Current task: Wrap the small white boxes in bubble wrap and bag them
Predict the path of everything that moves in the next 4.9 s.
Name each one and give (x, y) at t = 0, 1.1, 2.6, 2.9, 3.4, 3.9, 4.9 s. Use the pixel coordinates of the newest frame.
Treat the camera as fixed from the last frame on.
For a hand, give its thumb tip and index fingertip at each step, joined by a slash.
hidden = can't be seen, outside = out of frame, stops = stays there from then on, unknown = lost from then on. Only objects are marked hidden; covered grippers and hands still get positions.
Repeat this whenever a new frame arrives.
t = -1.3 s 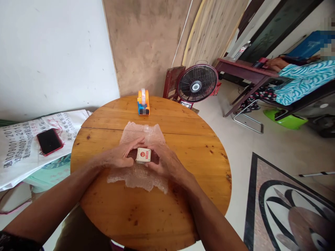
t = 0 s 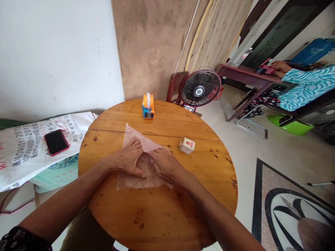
small white box with red print: (187, 146) (187, 146) (147, 156) (159, 144) (148, 152) stops
left hand: (146, 178)/(153, 150) (147, 164)/(152, 149) (154, 171)/(158, 148) (148, 165)/(155, 146) (140, 166)/(145, 141) (131, 160)/(144, 140) (130, 161)/(147, 143)
right hand: (152, 160)/(146, 157) (159, 145)/(161, 143) (149, 161)/(144, 151) (158, 145)/(154, 139) (148, 163)/(144, 146) (151, 160)/(146, 152) (147, 162)/(142, 145)

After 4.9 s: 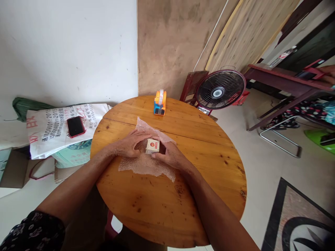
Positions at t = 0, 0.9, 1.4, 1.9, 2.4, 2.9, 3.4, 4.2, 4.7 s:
bubble wrap sheet: (148, 151) (153, 151) (157, 141) (156, 139) (156, 141) (156, 140) (154, 138) stops
left hand: (136, 151)/(155, 137) (138, 169)/(145, 163) (149, 143)/(148, 145) (152, 142)/(149, 142) (153, 144)/(149, 142) (153, 144)/(150, 142) (154, 143)/(151, 142) (144, 145)/(141, 145) (138, 145)/(127, 148)
right hand: (152, 155)/(149, 139) (170, 131)/(167, 122) (174, 130)/(164, 125) (163, 144)/(160, 132) (161, 144)/(162, 140) (164, 144)/(159, 139) (153, 149)/(151, 149) (152, 149)/(148, 146) (152, 150)/(149, 147)

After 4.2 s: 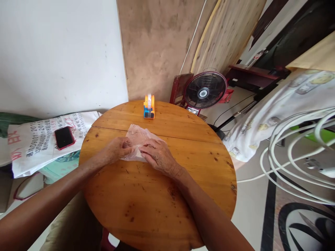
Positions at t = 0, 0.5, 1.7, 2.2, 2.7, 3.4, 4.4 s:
bubble wrap sheet: (141, 143) (142, 143) (144, 141) (144, 142) (146, 141) (148, 141) (153, 145)
left hand: (134, 150)/(132, 150) (128, 151)/(117, 154) (140, 149)/(136, 152) (139, 148)/(139, 148) (141, 147)/(139, 145) (143, 153)/(145, 152) (141, 151)/(146, 150)
right hand: (143, 154)/(139, 151) (142, 154)/(139, 151) (143, 153)/(138, 151) (143, 154)/(138, 151) (144, 154)/(140, 152) (146, 156)/(143, 145) (159, 140)/(152, 137)

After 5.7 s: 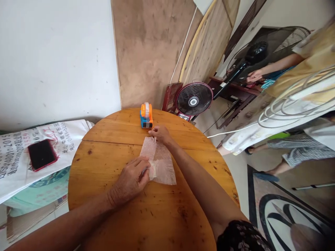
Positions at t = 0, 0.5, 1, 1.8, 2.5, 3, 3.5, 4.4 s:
bubble wrap sheet: (158, 162) (157, 161) (155, 162) (155, 161) (154, 161) (149, 158) stops
right hand: (150, 132)/(153, 135) (171, 109)/(171, 102) (189, 43)/(190, 27) (164, 166)/(163, 168) (164, 169)/(167, 153) (151, 163)/(152, 151) (152, 173)/(148, 154) (154, 175)/(151, 151)

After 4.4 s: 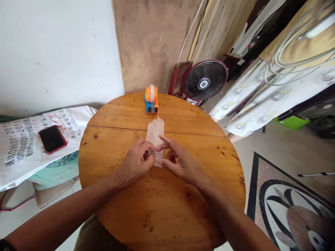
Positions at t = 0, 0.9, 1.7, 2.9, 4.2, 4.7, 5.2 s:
bubble wrap sheet: (155, 142) (155, 144) (157, 142) (156, 145) (155, 143) (153, 155) (151, 158)
left hand: (150, 154)/(154, 154) (150, 154)/(154, 153) (151, 154)/(162, 139) (151, 153)/(158, 141) (151, 153)/(148, 141) (152, 152)/(156, 143) unknown
right hand: (160, 159)/(157, 136) (152, 119)/(154, 110) (154, 117)/(158, 119) (154, 129)/(154, 118) (156, 130)/(156, 117) (157, 155)/(154, 137) (158, 165)/(152, 146)

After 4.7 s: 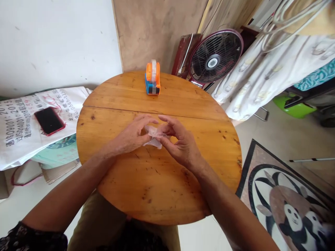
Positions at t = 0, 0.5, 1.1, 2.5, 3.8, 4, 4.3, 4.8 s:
small white box with red print: (153, 139) (153, 139) (157, 137) (158, 139) (156, 145) (158, 143) (160, 139) (161, 139)
right hand: (159, 136)/(157, 117) (159, 146)/(154, 126) (161, 146)/(160, 124) (162, 136)/(170, 120) (160, 141)/(153, 135) (161, 139)/(156, 133) (163, 136)/(165, 119) (172, 124)/(166, 135)

